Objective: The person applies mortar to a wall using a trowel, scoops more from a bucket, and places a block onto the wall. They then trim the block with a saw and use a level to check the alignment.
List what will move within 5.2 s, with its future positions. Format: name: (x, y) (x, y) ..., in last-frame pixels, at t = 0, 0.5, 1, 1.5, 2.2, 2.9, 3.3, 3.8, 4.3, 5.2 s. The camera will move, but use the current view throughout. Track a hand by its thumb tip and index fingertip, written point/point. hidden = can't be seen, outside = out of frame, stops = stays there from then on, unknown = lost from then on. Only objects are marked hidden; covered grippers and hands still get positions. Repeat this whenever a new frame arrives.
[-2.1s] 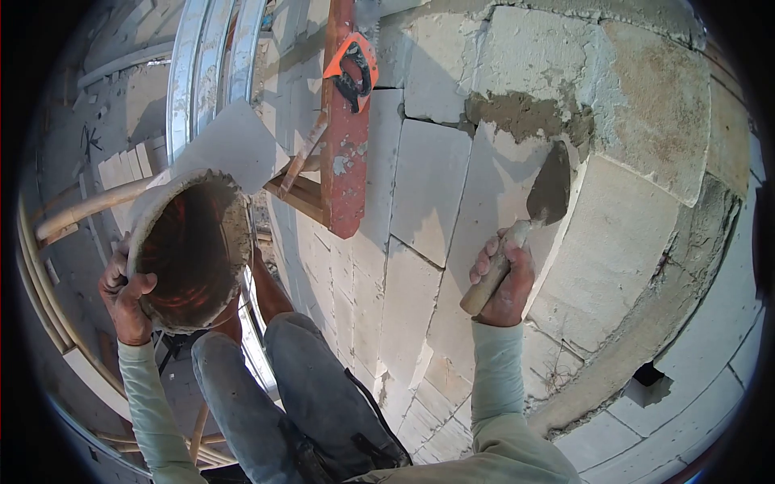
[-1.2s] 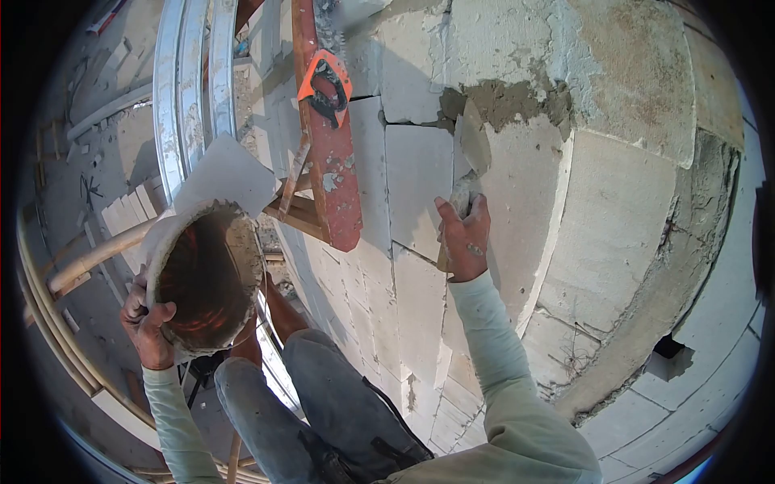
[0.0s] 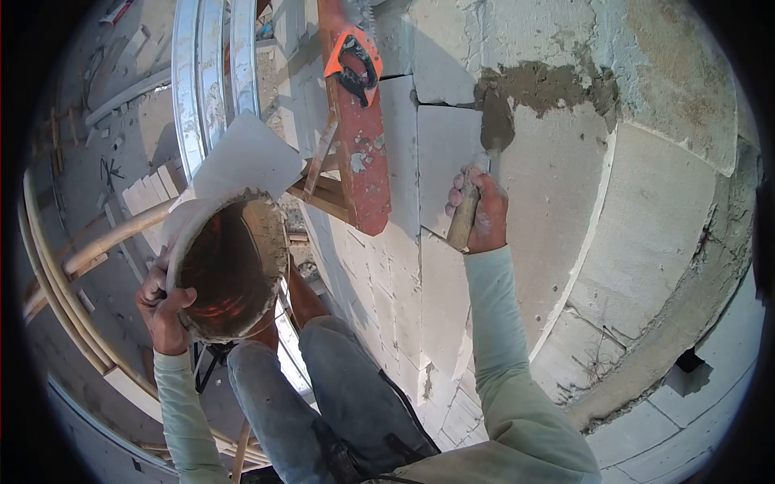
pointed trowel with wooden handle: (487, 160) (485, 188) (434, 200) (251, 224) (198, 200) (176, 228) (139, 251) (143, 260) (129, 233) (138, 275)
mortar-crusted bucket with red bottom: (226, 266) (213, 251) (209, 240) (202, 243) (177, 238) (150, 255) (123, 290) (110, 288) (106, 299) (97, 315)
left hand: (181, 298)/(173, 293) (170, 289)/(162, 286) (169, 269)/(157, 272) (172, 267)/(160, 273) (136, 278)/(123, 279) (123, 286)/(113, 291) (100, 309)/(91, 316) (93, 316)/(86, 324) (97, 322)/(92, 334) (95, 341)/(89, 348)
right hand: (474, 169)/(467, 170) (466, 202)/(461, 201) (425, 230)/(425, 220) (293, 222)/(283, 205) (220, 232)/(211, 204) (204, 242)/(197, 218) (168, 261)/(152, 250) (172, 267)/(163, 250) (156, 250)/(155, 230) (152, 247)/(136, 241)

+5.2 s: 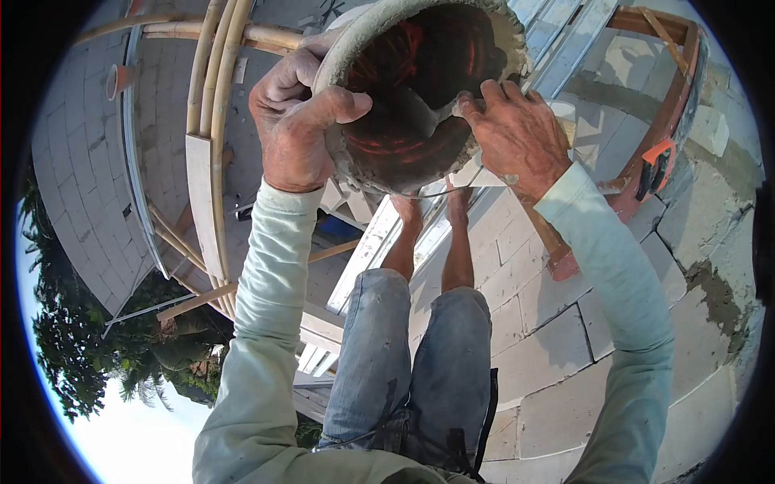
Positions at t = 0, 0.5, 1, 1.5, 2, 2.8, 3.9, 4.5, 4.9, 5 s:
pointed trowel with wooden handle: (436, 116) (431, 133) (581, 249) (631, 275) (644, 287) (650, 291) (638, 321) (646, 310) (638, 299) (635, 294)
mortar-crusted bucket with red bottom: (420, 94) (399, 82) (431, 118) (501, 145) (525, 165) (521, 171) (517, 188) (519, 210) (534, 210) (534, 210)
left hand: (355, 103)/(336, 96) (325, 108)/(300, 102) (338, 115)/(332, 105) (435, 119)/(434, 101) (479, 139)/(479, 121) (478, 145)/(471, 130) (479, 173)/(471, 157) (491, 191)/(488, 173) (511, 195)/(505, 179) (511, 194)/(506, 179)
right hand: (489, 121)/(477, 96) (481, 155)/(472, 115) (573, 285)/(590, 264) (616, 279)/(621, 274) (642, 291)/(636, 281) (645, 292)/(638, 285) (631, 322)/(625, 314) (636, 308)/(631, 304) (629, 298)/(623, 297) (629, 292)/(622, 291)

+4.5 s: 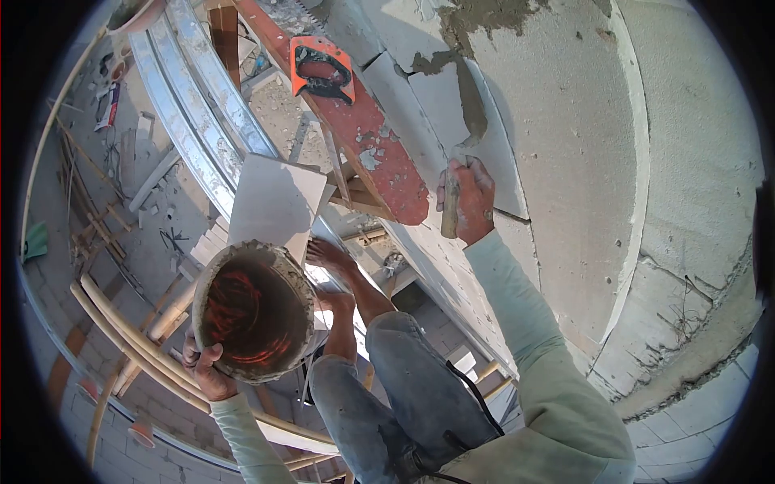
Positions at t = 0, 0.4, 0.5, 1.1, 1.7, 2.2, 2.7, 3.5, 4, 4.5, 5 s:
pointed trowel with wooden handle: (469, 140) (453, 146) (446, 148) (426, 137) (476, 129) (480, 128) (498, 114) (484, 220) (278, 309) (243, 323) (239, 291)
mortar-crusted bucket with red bottom: (254, 311) (252, 306) (253, 305) (259, 308) (262, 307) (266, 307) (265, 306) (254, 324) (248, 319) (250, 330) (253, 328)
left hand: (217, 348)/(208, 344) (216, 343)/(207, 343) (217, 342)/(208, 342) (219, 343)/(211, 340) (218, 345)/(210, 342) (217, 349)/(209, 330) (213, 358)/(207, 356) (206, 400)/(204, 405) (209, 395)/(209, 407) (221, 401)/(221, 412) (226, 399)/(224, 404)
right hand: (454, 160)/(449, 164) (442, 163)/(442, 167) (436, 160)/(435, 165) (414, 151)/(415, 156) (458, 148)/(459, 158) (472, 142)/(466, 149) (495, 132)/(492, 138) (471, 240)/(474, 242) (304, 341)/(301, 314) (270, 351)/(253, 322) (252, 318)/(258, 309)

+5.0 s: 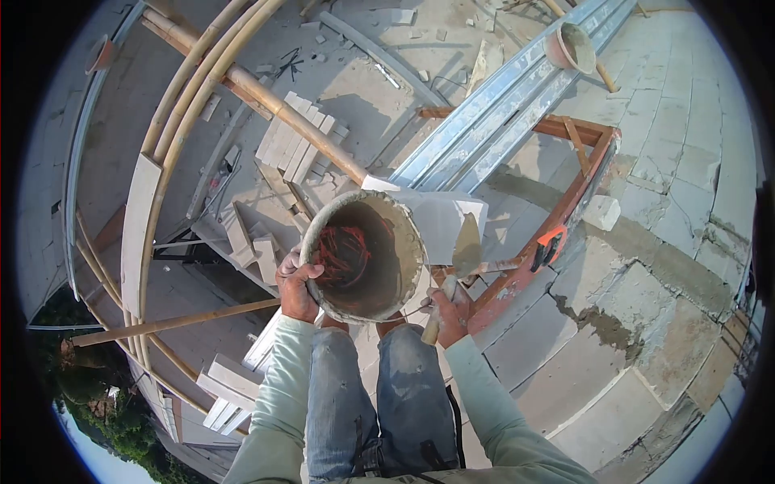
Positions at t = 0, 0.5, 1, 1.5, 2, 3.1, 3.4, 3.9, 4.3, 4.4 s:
pointed trowel with wooden handle: (457, 271) (474, 265) (499, 158) (594, 10) (475, 231) (505, 336) (476, 296) (446, 231) stops
mortar-crusted bucket with red bottom: (362, 255) (379, 266) (419, 202) outside (387, 39) hidden hidden hidden hidden hidden
left hand: (319, 269)/(307, 267) (335, 276)/(327, 272) (290, 304)/(286, 297) (260, 363)/(260, 363) (263, 371)/(264, 373) (249, 341)/(244, 346) (250, 337)/(248, 338) (254, 353)/(252, 354) (257, 379)/(256, 381) (259, 390)/(258, 391)
right hand: (438, 287)/(439, 286) (445, 278)/(443, 278) (470, 171)/(467, 172) outside/(558, 3) (452, 251)/(463, 243) (489, 341)/(488, 341) (458, 311)/(463, 307) (425, 245)/(437, 247) (438, 271)/(452, 267) (455, 299)/(466, 292)

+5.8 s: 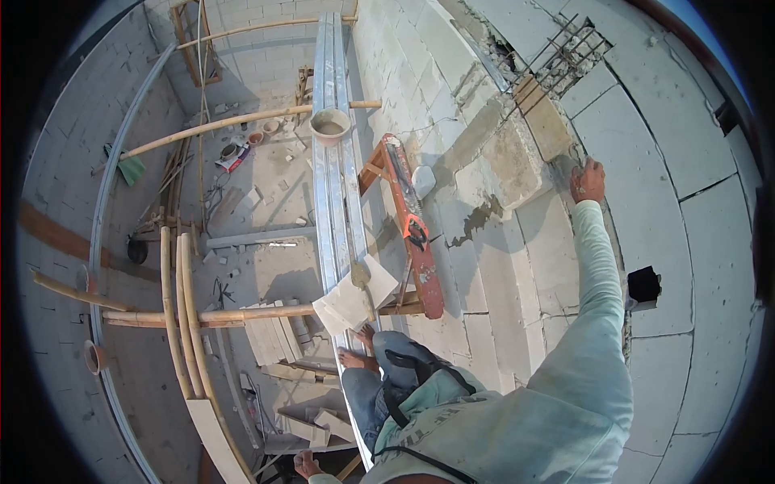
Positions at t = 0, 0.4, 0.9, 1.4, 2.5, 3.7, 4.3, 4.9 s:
left hand: (306, 447)/(306, 451) (302, 460)/(302, 462) (314, 470)/(315, 472) (314, 455)/(314, 457) (253, 139)/(251, 140) (258, 169)/(255, 170) (289, 100)/(288, 99) (351, 58)/(351, 60)
right hand: (576, 166)/(589, 154) (561, 143)/(569, 131) (564, 144)/(569, 135) (561, 146)/(567, 135) (462, 61)/(467, 49) (484, 60)/(491, 58) stops

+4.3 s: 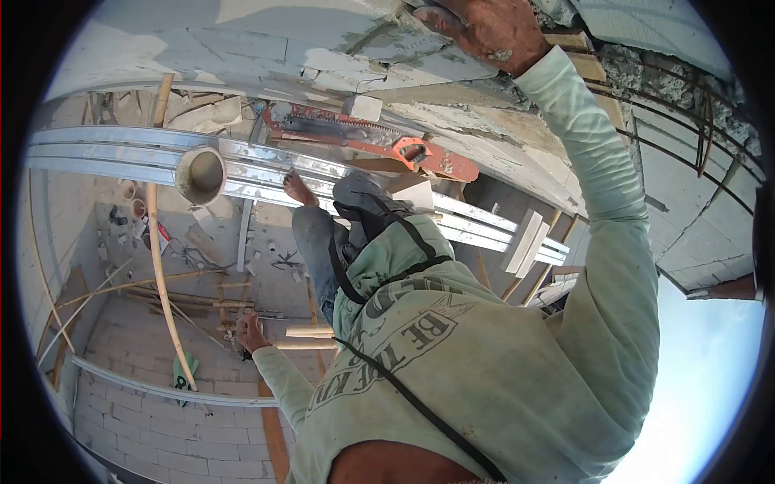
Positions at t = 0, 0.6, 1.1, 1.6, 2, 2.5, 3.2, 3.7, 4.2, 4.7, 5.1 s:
hand saw with orange and black handle: (363, 136) (363, 136) (363, 136) (363, 136) (363, 136) (363, 136) (366, 135) (370, 142) (365, 202) (332, 240) (335, 239)
left hand: (252, 312)/(249, 313) (190, 247)/(189, 243) (269, 100)/(273, 97) (285, 69)/(285, 66) (327, 43)/(331, 40) (309, 131)/(312, 125) (388, 114)/(360, 103) (389, 115)/(351, 95) (386, 117)/(351, 96) stops
right hand: (434, 14)/outside (436, 9)/outside (425, 19)/(424, 8) (427, 25)/(430, 15) (420, 23)/(423, 4) (398, 209)/(408, 198) (419, 157)/(422, 165) (417, 164)/(420, 170) (407, 238)/(405, 239) (355, 294)/(353, 292) (336, 286)/(335, 286)

